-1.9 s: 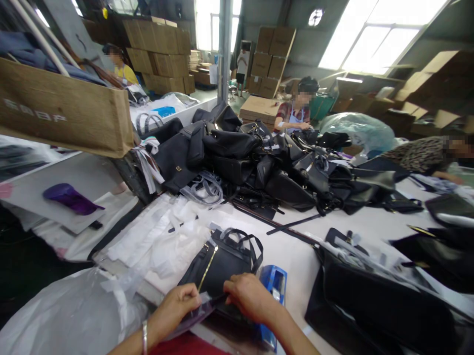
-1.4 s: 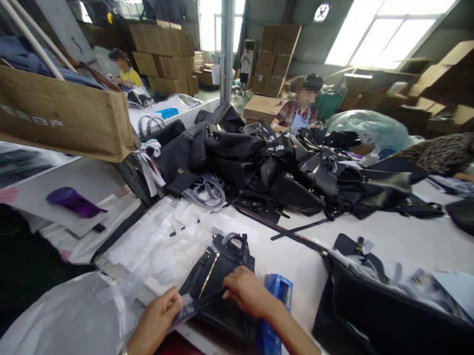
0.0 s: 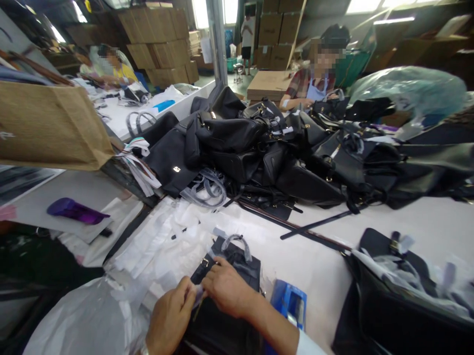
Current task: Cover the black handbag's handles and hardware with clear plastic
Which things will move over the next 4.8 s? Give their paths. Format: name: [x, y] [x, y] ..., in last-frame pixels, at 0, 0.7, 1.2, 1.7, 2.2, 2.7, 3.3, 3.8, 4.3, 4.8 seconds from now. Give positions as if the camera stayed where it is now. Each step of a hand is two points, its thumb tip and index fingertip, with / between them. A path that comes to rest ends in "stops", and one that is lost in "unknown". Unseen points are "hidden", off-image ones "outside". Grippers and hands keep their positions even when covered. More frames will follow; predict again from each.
black handbag with gold zipper: [226, 304] [229, 295] [231, 293] [227, 288] [226, 290] [225, 293] [225, 295] [225, 292] stops
clear plastic sleeve: [197, 296] [210, 271] [217, 268] [208, 272] [215, 276] [213, 282] [214, 278] [202, 298] [201, 298] [193, 305]
left hand: [193, 288]/[190, 300] [205, 266]/[205, 275] [216, 265]/[215, 272] [216, 278]/[213, 280] [217, 278]/[220, 277] [209, 287]/[209, 288] [217, 278]/[217, 280] [215, 263]/[218, 276] [218, 267]/[217, 279] [219, 269]/[217, 277]
right hand: [207, 293]/[210, 289] [221, 267]/[224, 264] [220, 267]/[223, 267] [229, 264]/[230, 250] [217, 272]/[218, 281] [222, 275]/[221, 279] [220, 274]/[220, 272] [226, 273]/[225, 267] [223, 276]/[223, 267] [217, 281]/[217, 285]

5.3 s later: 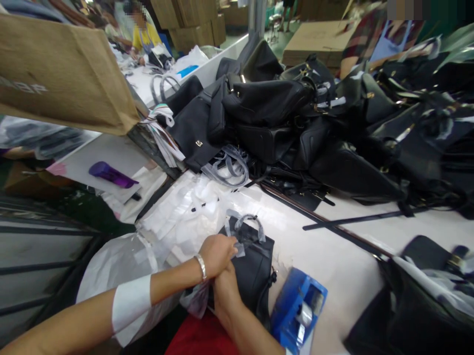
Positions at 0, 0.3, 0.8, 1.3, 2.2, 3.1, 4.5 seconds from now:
black handbag with gold zipper: [243, 276] [237, 278] [226, 279] [230, 278] [239, 267] [241, 261] [240, 263]
clear plastic sleeve: [200, 294] [207, 285] [192, 300] [204, 292] [225, 274] [225, 265] [231, 271]
left hand: [239, 249]/[234, 253] [204, 252]/[219, 259] [129, 348]/[149, 317] [161, 312]/[166, 310] [225, 240]/[226, 242] [231, 237]/[229, 240] [237, 248]/[237, 246]
right hand: [213, 255]/[211, 250] [221, 259]/[214, 260] [227, 260]/[222, 260] [219, 265]/[214, 263] [241, 251]/[238, 256] [240, 248]/[239, 252] [243, 244]/[239, 240]

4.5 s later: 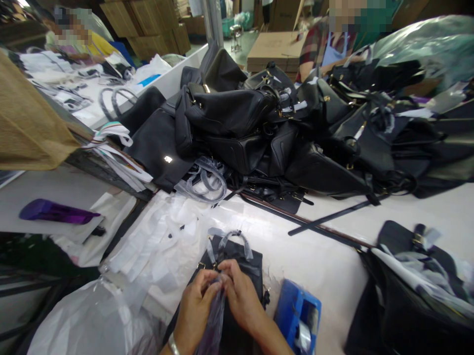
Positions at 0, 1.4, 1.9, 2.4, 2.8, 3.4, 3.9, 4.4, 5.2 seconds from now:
black handbag with gold zipper: [224, 304] [227, 304] [228, 305] [230, 304] [231, 303] [232, 297] stops
clear plastic sleeve: [214, 318] [214, 315] [215, 317] [215, 312] [220, 312] [224, 305] stops
left hand: [219, 283]/[220, 279] [217, 273]/[218, 279] [220, 279]/[219, 283] [217, 272]/[217, 279] [228, 266]/[227, 272] [231, 262]/[231, 269] [229, 260]/[229, 268] [229, 260]/[229, 266] [225, 255]/[225, 262]
right hand: [225, 277]/[220, 272] [223, 274]/[219, 276] [226, 277]/[223, 280] [237, 261]/[232, 262] [241, 262]/[236, 256] [241, 245]/[236, 240] [228, 250]/[228, 245] [229, 257]/[224, 252] [246, 258]/[238, 253]

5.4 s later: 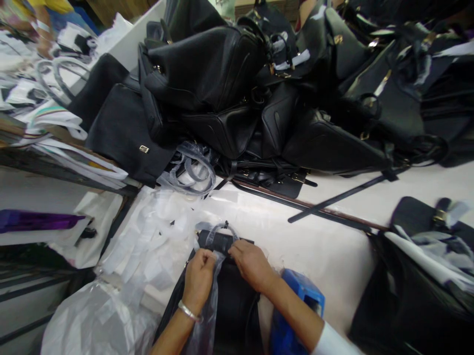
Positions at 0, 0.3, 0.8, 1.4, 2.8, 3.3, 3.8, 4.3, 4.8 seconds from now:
black handbag with gold zipper: [221, 302] [219, 303] [220, 300] [217, 303] hidden [217, 279] [207, 304] [205, 302] [205, 299]
clear plastic sleeve: [208, 314] [209, 316] [213, 314] [210, 317] hidden [254, 214] [236, 162] [253, 169] [256, 162]
clear plastic sleeve: hidden hidden hidden hidden hidden [267, 186] [242, 165] [261, 171] [258, 171]
right hand: [233, 256]/[230, 258] [230, 264]/[229, 264] [219, 244]/[219, 240] [220, 254]/[215, 255] unknown

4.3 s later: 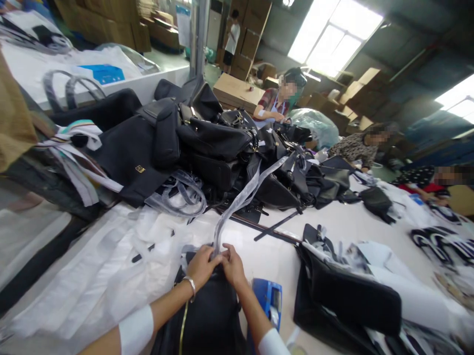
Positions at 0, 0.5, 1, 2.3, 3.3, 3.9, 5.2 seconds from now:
black handbag with gold zipper: [206, 311] [207, 306] [204, 300] [203, 292] [202, 297] [204, 293] [209, 281]
clear plastic sleeve: [243, 199] [245, 195] [248, 196] [246, 199] [248, 196] [249, 195] [253, 195]
clear plastic sleeve: [248, 201] [246, 201] [230, 212] [229, 210] [232, 198] [235, 202] [232, 208]
left hand: [219, 257]/[216, 259] [212, 247]/[208, 254] [219, 240]/[218, 244] [211, 228]/[213, 234] [221, 218]/[220, 221] [220, 225]/[219, 227] [237, 226]/[237, 234]
right hand: [221, 256]/[221, 245] [219, 251]/[217, 249] [214, 248]/[214, 247] [217, 236]/[210, 237] [206, 253]/[207, 245] [208, 248]/[207, 248] unknown

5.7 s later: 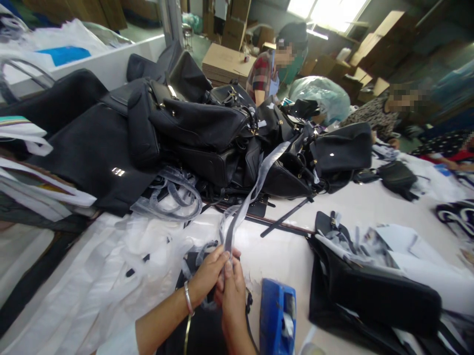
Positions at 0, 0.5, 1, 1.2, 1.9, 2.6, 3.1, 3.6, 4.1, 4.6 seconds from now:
black handbag with gold zipper: [206, 316] [205, 316] [205, 320] [204, 323] [197, 323] [201, 313] [204, 314] [207, 312] [212, 318] [210, 319]
clear plastic sleeve: [252, 197] [252, 200] [252, 200] [253, 206] [244, 196] [240, 175] [255, 195] [255, 197] [260, 206] [254, 205]
clear plastic sleeve: [230, 211] [230, 211] [230, 211] [230, 211] [240, 201] [254, 188] [233, 205] [229, 208] stops
left hand: [231, 253]/[236, 254] [241, 227]/[244, 234] [238, 249]/[238, 258] [236, 245]/[241, 255] [240, 202]/[249, 208] [222, 193]/[228, 200] [207, 222]/[209, 217] [235, 233]/[237, 240] [240, 248]/[240, 257] [248, 238]/[248, 247]
right hand: [230, 264]/[226, 257] [229, 271]/[223, 277] [232, 272]/[231, 261] [231, 266]/[225, 264] [211, 258]/[210, 263] [212, 264]/[209, 256] [224, 246]/[227, 251] [232, 262]/[229, 262] [246, 249]/[239, 249] [238, 265]/[232, 265]

